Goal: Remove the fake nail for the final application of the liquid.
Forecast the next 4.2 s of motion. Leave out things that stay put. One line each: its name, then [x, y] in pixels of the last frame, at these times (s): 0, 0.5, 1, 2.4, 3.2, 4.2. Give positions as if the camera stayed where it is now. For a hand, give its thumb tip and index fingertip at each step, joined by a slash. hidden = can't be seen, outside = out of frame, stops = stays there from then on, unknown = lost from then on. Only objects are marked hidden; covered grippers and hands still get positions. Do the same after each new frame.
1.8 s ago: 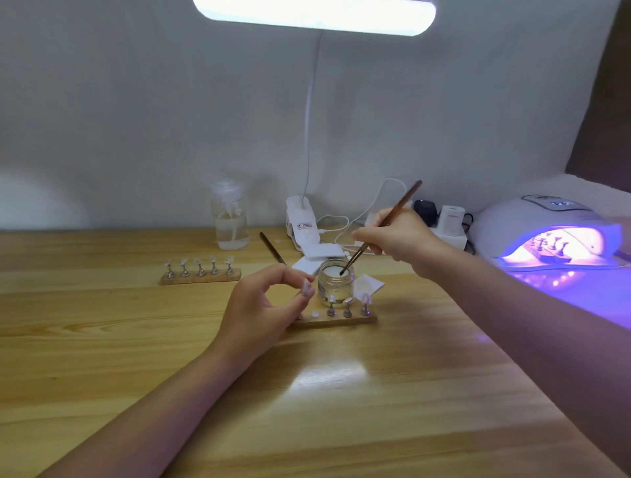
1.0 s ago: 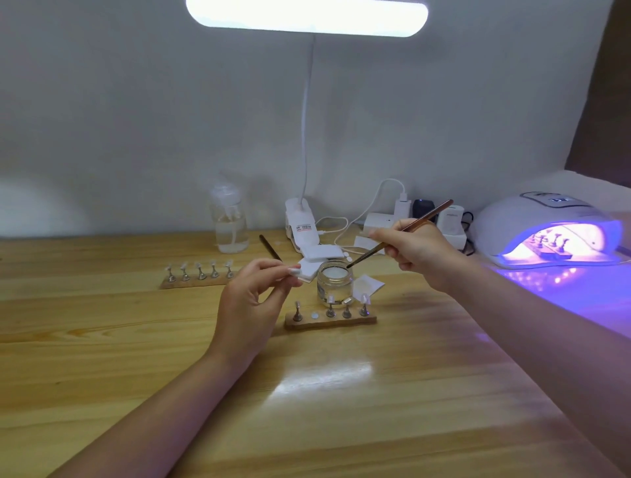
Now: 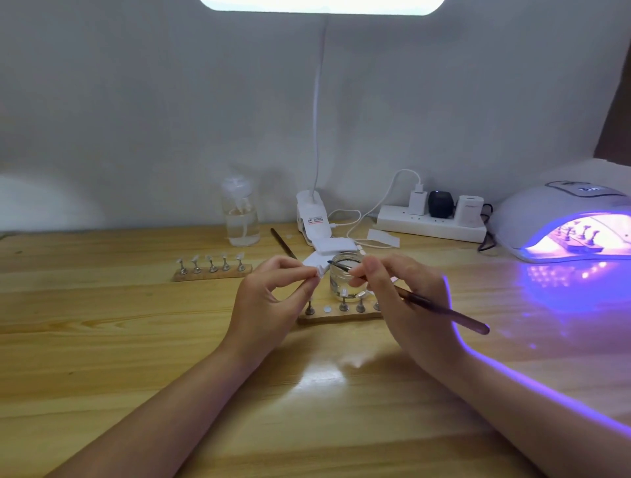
brown nail art brush: [408, 296] [396, 302] [398, 299] [397, 298] [400, 301] [402, 309]
right hand: [369, 254]/[351, 271] [362, 260]/[341, 276] [372, 254]/[343, 273] [369, 250]/[339, 276] [375, 254]/[342, 273] [373, 261]/[343, 291]

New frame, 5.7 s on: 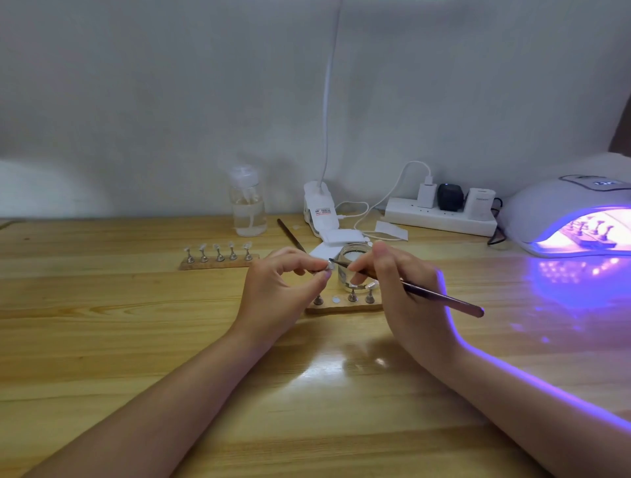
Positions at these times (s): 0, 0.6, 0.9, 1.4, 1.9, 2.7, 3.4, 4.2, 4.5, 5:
brown nail art brush: [406, 286] [408, 287] [422, 292] [419, 291] [412, 287] [412, 285] [410, 279] [420, 284] [415, 280] [424, 282]
right hand: [379, 242]/[348, 265] [383, 242]/[349, 265] [394, 243]/[355, 277] [389, 243]/[355, 281] [383, 244]/[350, 274] [385, 240]/[351, 262] [380, 237]/[349, 265] [391, 238]/[356, 276] [389, 236]/[354, 263] [399, 235]/[361, 268]

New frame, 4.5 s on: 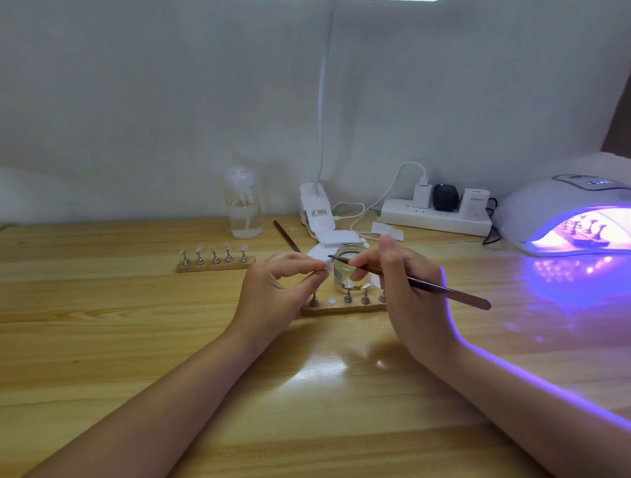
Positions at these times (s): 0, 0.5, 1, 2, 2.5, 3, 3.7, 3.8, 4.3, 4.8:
brown nail art brush: [409, 281] [418, 282] [417, 288] [420, 281] [407, 291] [405, 290] [410, 296] stops
left hand: [328, 273]/[330, 259] [327, 274]/[330, 258] [327, 273]/[327, 261] [331, 274]/[328, 269] stops
right hand: [383, 237]/[348, 265] [392, 236]/[355, 269] [390, 242]/[352, 280] [398, 238]/[359, 267] [381, 248]/[345, 276] [372, 245]/[344, 277] [377, 251]/[345, 289] [384, 249]/[349, 281] [384, 249]/[349, 284] [385, 250]/[348, 289]

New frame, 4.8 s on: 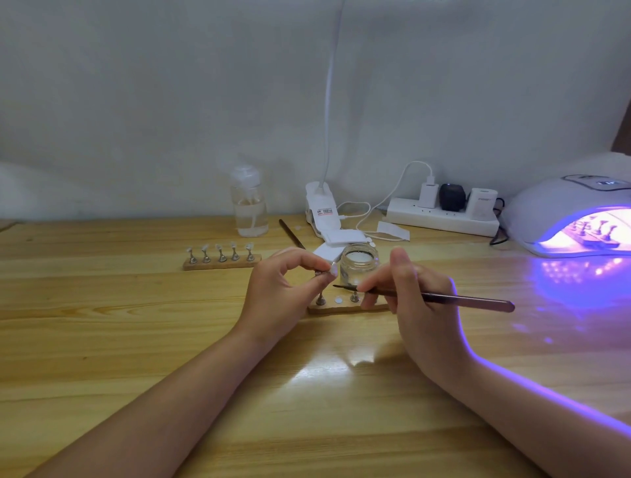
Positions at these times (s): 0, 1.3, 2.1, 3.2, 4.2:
brown nail art brush: [424, 297] [423, 295] [429, 292] [421, 290] [453, 273]
left hand: [337, 274]/[335, 269] [334, 272]/[329, 265] [334, 272]/[339, 257] [337, 273]/[340, 266] [349, 280]/[349, 276]
right hand: [393, 249]/[357, 288] [390, 248]/[359, 280] [394, 246]/[362, 279] [388, 242]/[358, 285] [437, 233]/[397, 254]

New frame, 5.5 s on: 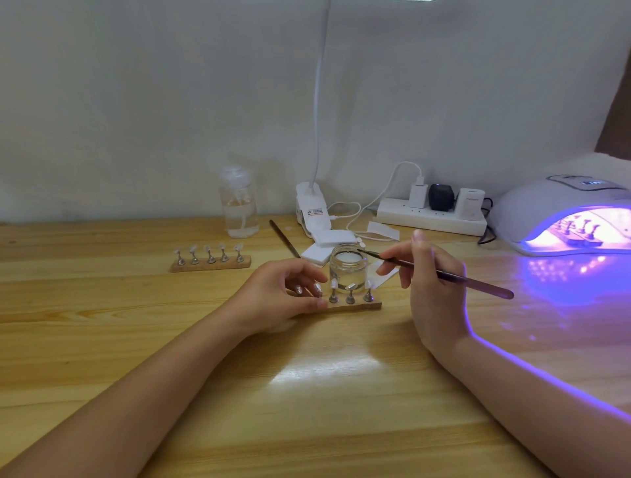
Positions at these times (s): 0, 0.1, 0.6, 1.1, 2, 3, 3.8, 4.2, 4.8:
brown nail art brush: [436, 273] [434, 272] [430, 272] [437, 271] [382, 214] [416, 209] [433, 218] [409, 238] [397, 255]
fake nail on small metal stand: [333, 292] [333, 292] [336, 291] [325, 266] [316, 256] [315, 258] stops
left hand: [330, 304]/[331, 277] [335, 301]/[334, 277] [343, 297]/[339, 294] [333, 271]/[334, 270] [322, 263]/[329, 253] [320, 265]/[328, 256] [320, 266]/[328, 253] [321, 266]/[326, 249] [319, 265]/[326, 255]
right hand: [415, 232]/[381, 256] [406, 232]/[379, 254] [399, 234]/[376, 255] [393, 232]/[380, 254] [342, 209]/[369, 234] [385, 190]/[399, 219] [407, 196]/[413, 228] [369, 209]/[351, 223] [362, 222]/[344, 243]

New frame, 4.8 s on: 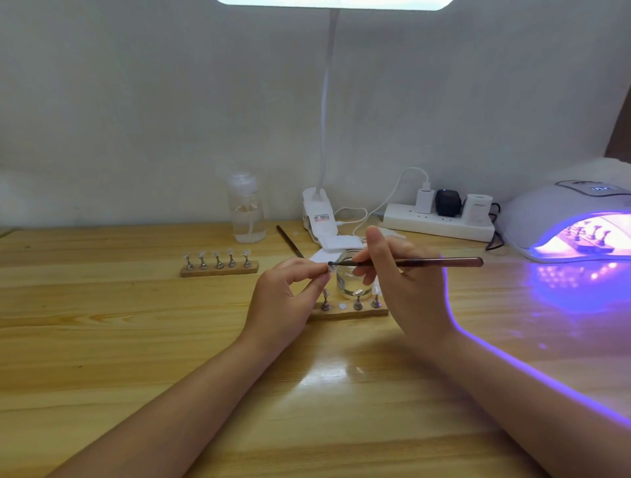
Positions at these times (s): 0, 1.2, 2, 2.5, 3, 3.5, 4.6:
brown nail art brush: [405, 262] [406, 261] [421, 257] [422, 257] [412, 257] [409, 260] [421, 255]
right hand: [370, 230]/[352, 250] [378, 226]/[353, 253] [395, 223]/[367, 260] [394, 222]/[369, 264] [384, 220]/[360, 261] [379, 225]/[356, 259] [387, 219]/[366, 245]

